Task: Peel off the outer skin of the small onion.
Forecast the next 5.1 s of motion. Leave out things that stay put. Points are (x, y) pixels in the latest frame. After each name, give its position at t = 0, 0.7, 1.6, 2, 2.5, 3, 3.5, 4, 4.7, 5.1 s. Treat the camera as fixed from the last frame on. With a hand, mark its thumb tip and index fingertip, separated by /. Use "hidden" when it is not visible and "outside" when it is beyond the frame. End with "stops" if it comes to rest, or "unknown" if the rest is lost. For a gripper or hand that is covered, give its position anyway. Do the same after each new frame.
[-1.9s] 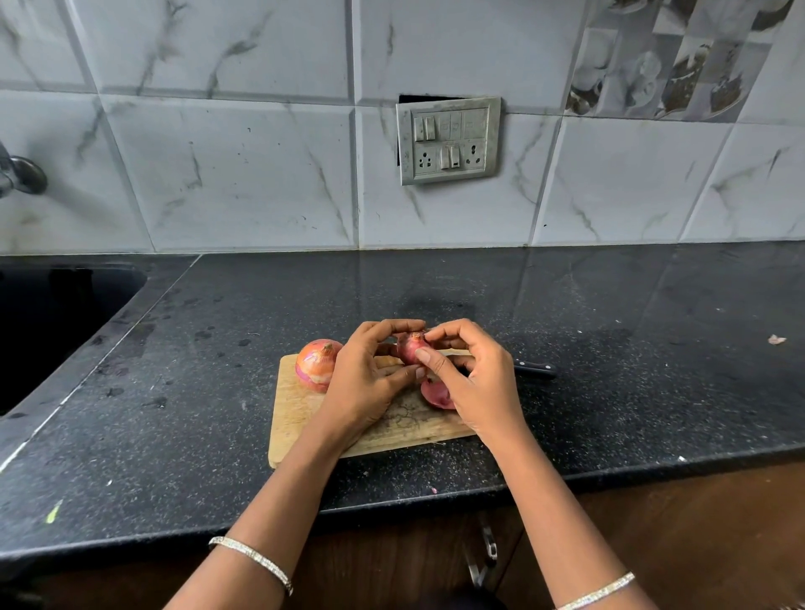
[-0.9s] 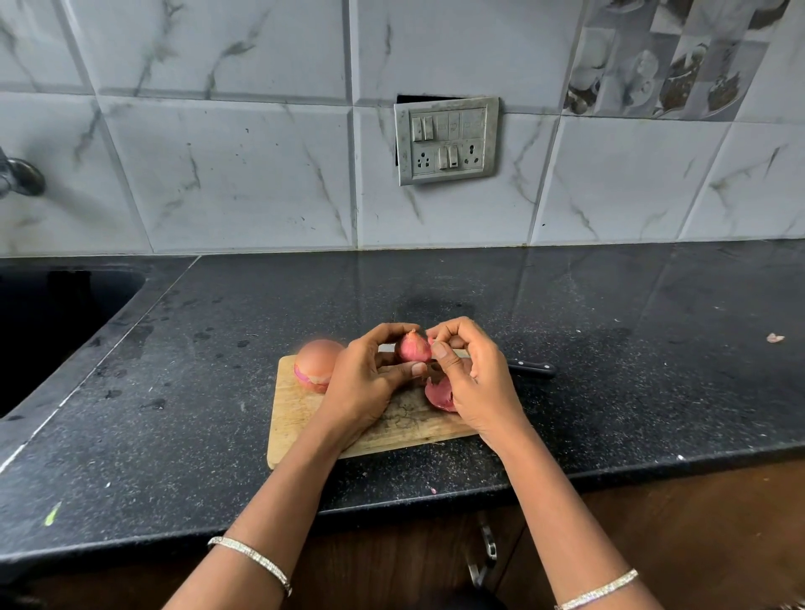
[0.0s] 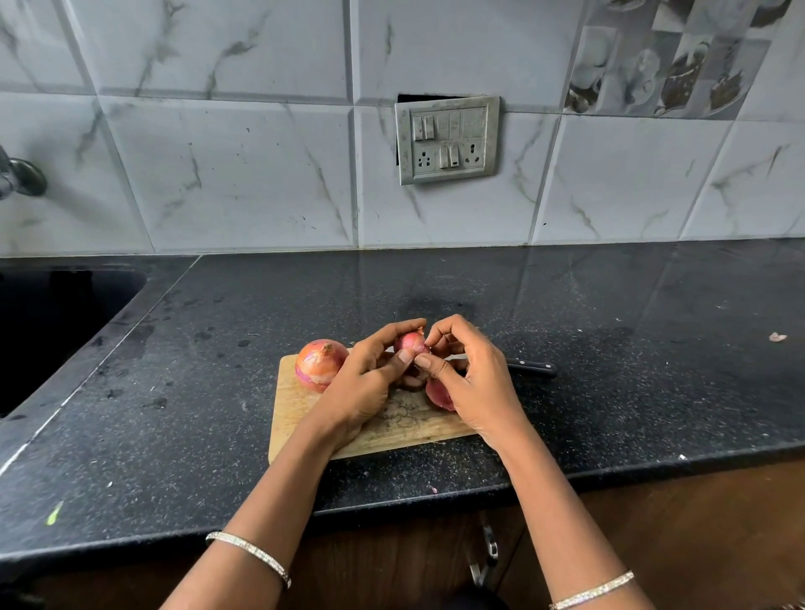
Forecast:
left hand: (414, 352)/(428, 325) (398, 345)/(414, 329) (398, 345)/(423, 342) (399, 343)/(423, 343) (398, 339)/(420, 342) (402, 340)/(416, 340) (403, 343)/(415, 341) (403, 338)/(415, 342) (406, 336)/(415, 330) (406, 338)/(417, 328)
right hand: (416, 355)/(429, 347) (426, 350)/(432, 352) (407, 364)/(426, 351) (406, 368)/(427, 357) (410, 363)/(428, 363) (407, 367)/(426, 361) (407, 367)/(426, 364) (406, 366)/(426, 354) (413, 352)/(425, 348) (421, 353)/(423, 360)

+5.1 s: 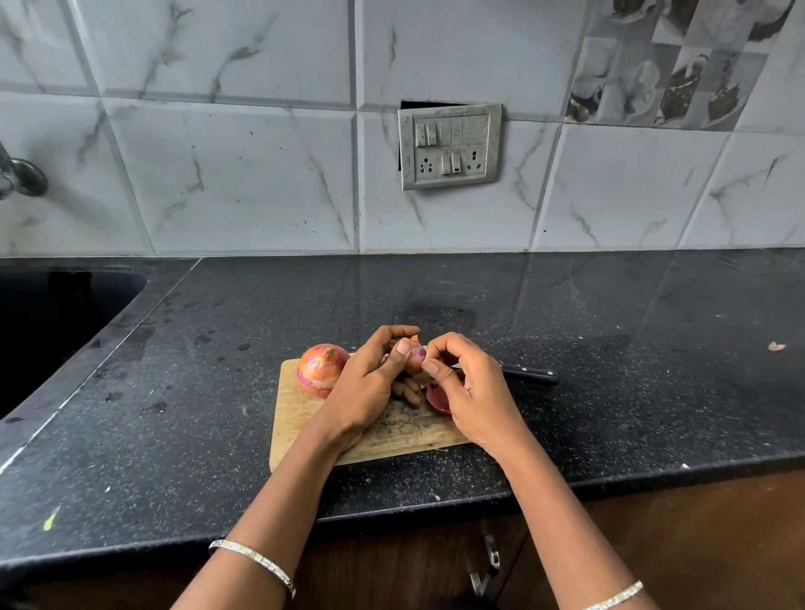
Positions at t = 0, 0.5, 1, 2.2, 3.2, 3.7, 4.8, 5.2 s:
right hand: (424, 359)/(426, 366) (411, 364)/(424, 353) (406, 374)/(427, 361) (433, 353)/(443, 360) (441, 363)/(434, 347) (412, 371)/(431, 356) (417, 358)/(430, 361) (421, 360)/(429, 367)

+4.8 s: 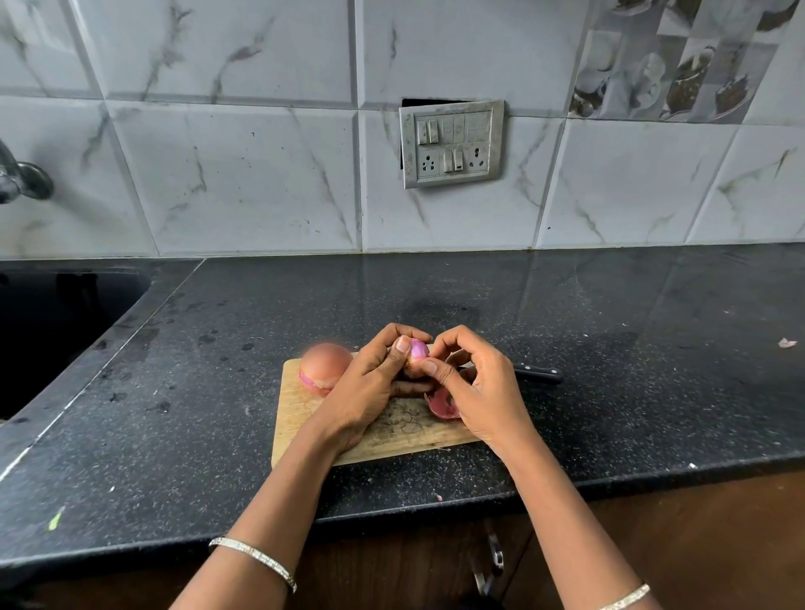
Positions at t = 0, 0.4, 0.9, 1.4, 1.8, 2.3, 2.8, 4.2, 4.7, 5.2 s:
left hand: (408, 337)/(428, 344) (407, 340)/(425, 343) (409, 341)/(420, 343) (415, 343)/(422, 346) (414, 344)/(421, 346) (405, 336)/(417, 350) (406, 342)/(421, 341) (410, 346)/(426, 348) (406, 337)/(412, 339) (413, 344)/(416, 341)

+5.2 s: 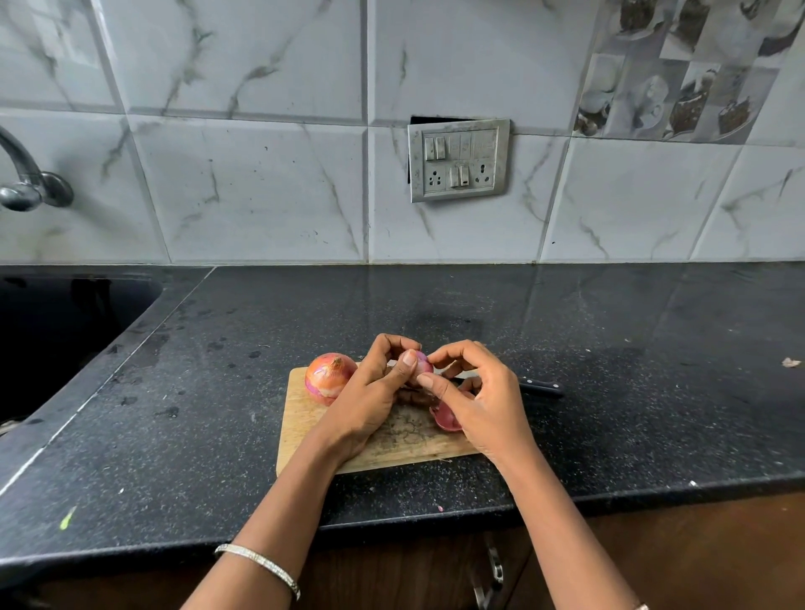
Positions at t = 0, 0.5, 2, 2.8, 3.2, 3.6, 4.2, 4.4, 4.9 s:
right hand: (419, 375)/(431, 363) (427, 374)/(435, 372) (421, 378)/(430, 357) (435, 361)/(445, 381) (421, 372)/(428, 364) (422, 374)/(432, 370) (431, 371)/(431, 377) (430, 372)/(433, 379) (436, 369)/(438, 364)

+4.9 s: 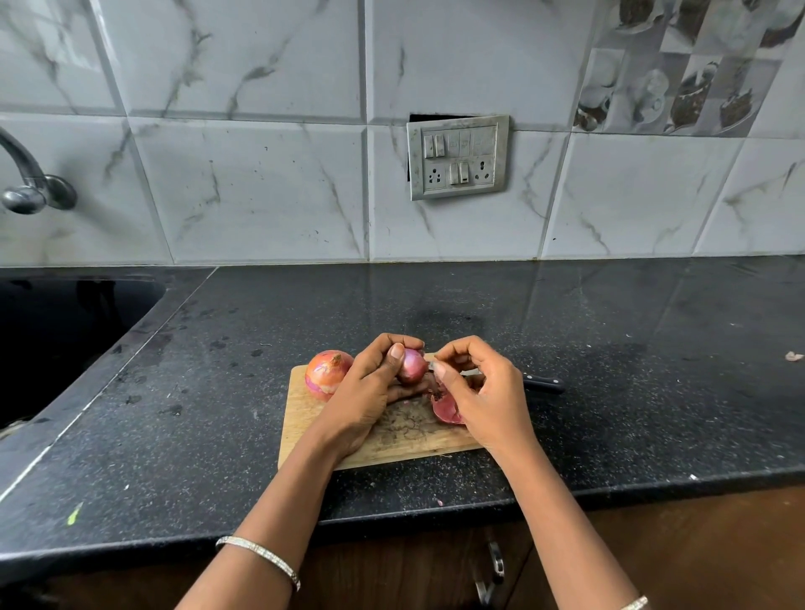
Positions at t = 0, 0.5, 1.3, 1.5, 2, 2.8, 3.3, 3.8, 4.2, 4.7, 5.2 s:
left hand: (401, 349)/(422, 349) (414, 363)/(433, 352) (406, 355)/(422, 349) (401, 351)/(421, 348) (427, 379)/(429, 342) (429, 381)/(432, 346) (425, 363)/(430, 340) (432, 378)/(436, 344) (434, 380)/(437, 348) (422, 359)/(427, 340) (429, 388)/(410, 347)

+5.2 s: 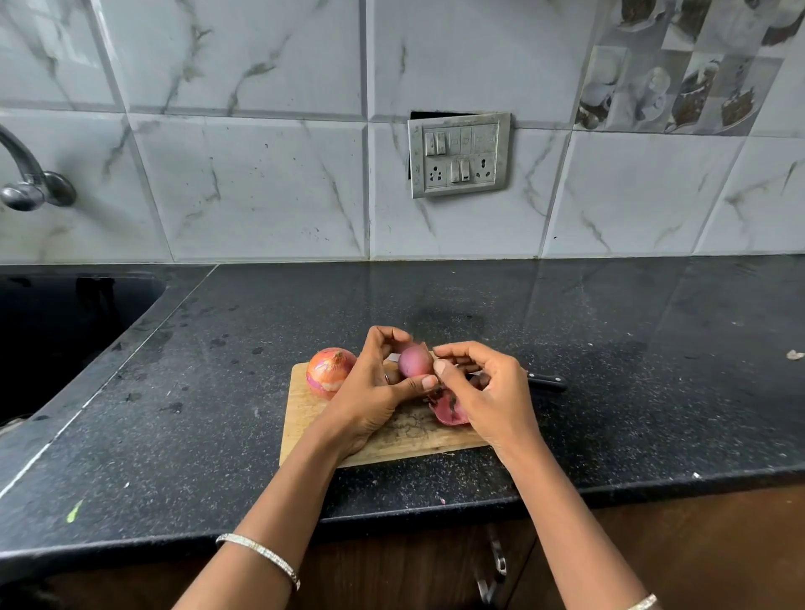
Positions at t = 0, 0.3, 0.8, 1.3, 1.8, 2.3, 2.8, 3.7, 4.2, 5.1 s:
left hand: (431, 386)/(412, 345) (432, 388)/(418, 350) (435, 383)/(430, 346) (436, 393)/(424, 355) (445, 390)/(436, 350) (435, 382)/(426, 344) stops
right hand: (436, 362)/(436, 353) (422, 371)/(427, 348) (440, 365)/(438, 347) (445, 368)/(438, 357) (453, 368)/(443, 356) (463, 358)/(459, 353) (456, 361)/(456, 354) (437, 364)/(436, 348) (444, 366)/(437, 355) (464, 361)/(462, 354)

